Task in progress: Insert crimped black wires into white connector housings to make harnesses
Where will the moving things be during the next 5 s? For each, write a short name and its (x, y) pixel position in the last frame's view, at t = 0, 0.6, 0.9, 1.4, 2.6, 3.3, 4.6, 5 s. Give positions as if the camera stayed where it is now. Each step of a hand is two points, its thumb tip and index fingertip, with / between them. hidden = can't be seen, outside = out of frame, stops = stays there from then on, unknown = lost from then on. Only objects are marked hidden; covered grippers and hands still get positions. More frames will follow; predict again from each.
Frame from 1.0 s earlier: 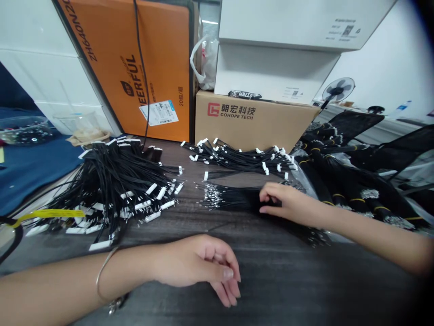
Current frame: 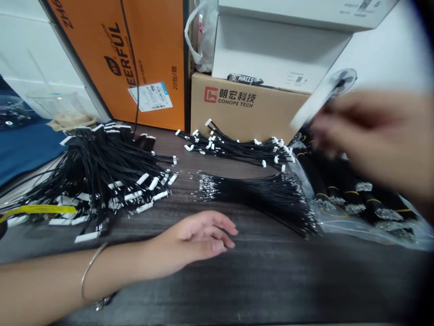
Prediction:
black wire harness with white connector: (221, 159) (225, 249) (221, 241) (223, 240) (219, 234) (218, 231) (219, 237) (221, 241)
crimped black wire: hidden hidden hidden (235, 192) hidden (241, 235) (231, 241) (234, 245)
left hand: (233, 250)/(234, 233) (241, 245)/(223, 260) (239, 239)/(223, 242) (231, 242)/(225, 240) (228, 234)/(223, 233) (227, 235)/(225, 231) (226, 238)/(226, 237) (235, 248)/(225, 240)

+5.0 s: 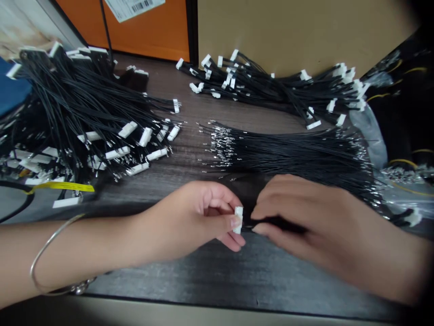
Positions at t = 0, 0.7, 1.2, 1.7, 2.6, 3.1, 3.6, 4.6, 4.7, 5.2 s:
black wire harness with white connector: (238, 220) (233, 205) (234, 208) stops
crimped black wire: (258, 225) (263, 207) (262, 213) (262, 210) (260, 213) (260, 213) (257, 213) (246, 214) (248, 214) (243, 213)
left hand: (260, 233)/(245, 220) (245, 207)/(246, 205) (242, 209)/(246, 206) (241, 209)/(248, 209) (242, 207)/(247, 206) (242, 209)/(247, 207) (244, 211)/(250, 209) (244, 213)/(250, 215) (243, 212)/(249, 215) (260, 219)/(249, 216)
right hand: (253, 209)/(252, 220) (271, 202)/(273, 224) (275, 205)/(269, 226) (270, 203)/(270, 224) (275, 215)/(272, 231) (275, 212)/(272, 229) (263, 210)/(263, 229) (255, 210)/(254, 233) (254, 211)/(254, 233) (253, 208)/(250, 231)

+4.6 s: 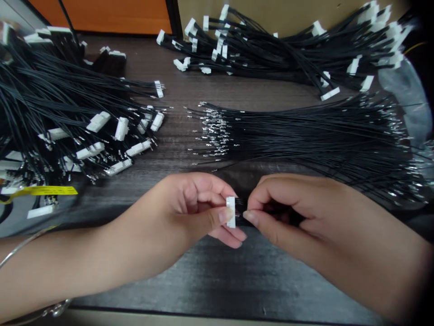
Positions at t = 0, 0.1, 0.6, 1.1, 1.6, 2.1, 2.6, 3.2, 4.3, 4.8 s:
crimped black wire: (247, 212) (248, 212) (243, 211) (256, 202) (253, 210) (255, 214) (255, 214) (244, 213) (258, 208) (253, 212)
left hand: (243, 212)/(250, 216) (242, 211)/(248, 216) (262, 221)/(248, 217) (239, 206)/(242, 208) (241, 208)/(247, 210) (263, 224)/(250, 210) (251, 217)/(248, 209) (255, 225)/(242, 211) (247, 215)/(239, 211) (251, 217)/(248, 216)
right hand: (257, 207)/(257, 235) (256, 207)/(256, 235) (254, 204)/(252, 232) (269, 204)/(265, 225) (261, 199)/(261, 227) (264, 202)/(262, 231) (266, 212)/(261, 241) (260, 210)/(265, 250) (278, 198)/(274, 218) unknown

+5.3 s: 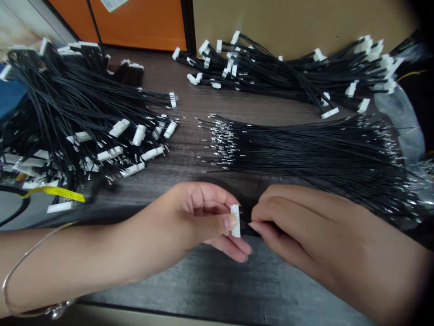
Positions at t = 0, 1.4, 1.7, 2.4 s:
left hand: (250, 219)/(255, 223) (250, 216)/(248, 216) (250, 216)/(251, 222) (251, 218)/(246, 222)

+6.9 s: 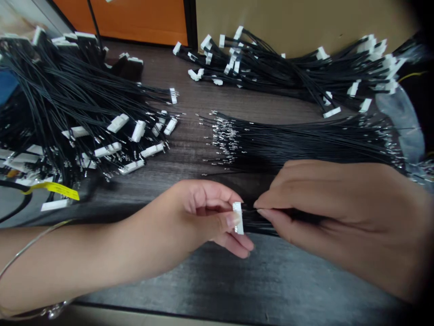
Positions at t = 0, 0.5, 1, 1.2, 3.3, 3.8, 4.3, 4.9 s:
black wire harness with white connector: (238, 218) (243, 232) (241, 221) (241, 220) (241, 225) (242, 226) (240, 220) (240, 220)
crimped black wire: hidden (247, 173) (295, 175) (270, 211) (261, 222) hidden hidden hidden
crimped black wire: hidden hidden (265, 181) (265, 181) (265, 181) (260, 183) (272, 216) (268, 216)
left hand: (250, 217)/(259, 224) (254, 237)/(250, 228) (254, 222)/(255, 210) (256, 224)/(260, 214) (254, 226)/(259, 226) (255, 226)/(256, 218) (251, 219)/(261, 219) (252, 220)/(259, 218)
right hand: (261, 203)/(266, 232) (237, 178)/(233, 179) (296, 172)/(293, 185) (288, 214)/(275, 228) (276, 238)/(265, 254) (263, 179)/(260, 184) (291, 224)/(268, 222) (292, 225)/(267, 230)

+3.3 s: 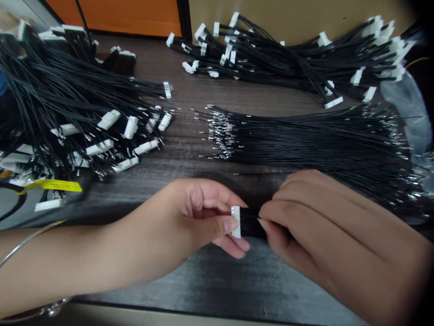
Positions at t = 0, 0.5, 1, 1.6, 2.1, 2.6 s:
crimped black wire: (261, 173) (256, 178) (267, 212) (263, 212) (259, 214) hidden
left hand: (250, 222)/(254, 222) (251, 222)/(252, 214) (247, 215)/(257, 215) (248, 216)/(254, 214) (248, 217)/(255, 215) (252, 220)/(250, 215)
right hand: (273, 234)/(262, 250) (260, 174)/(258, 179) (288, 219)/(265, 218) (289, 220)/(263, 226) (269, 204)/(263, 226) (260, 163)/(258, 167)

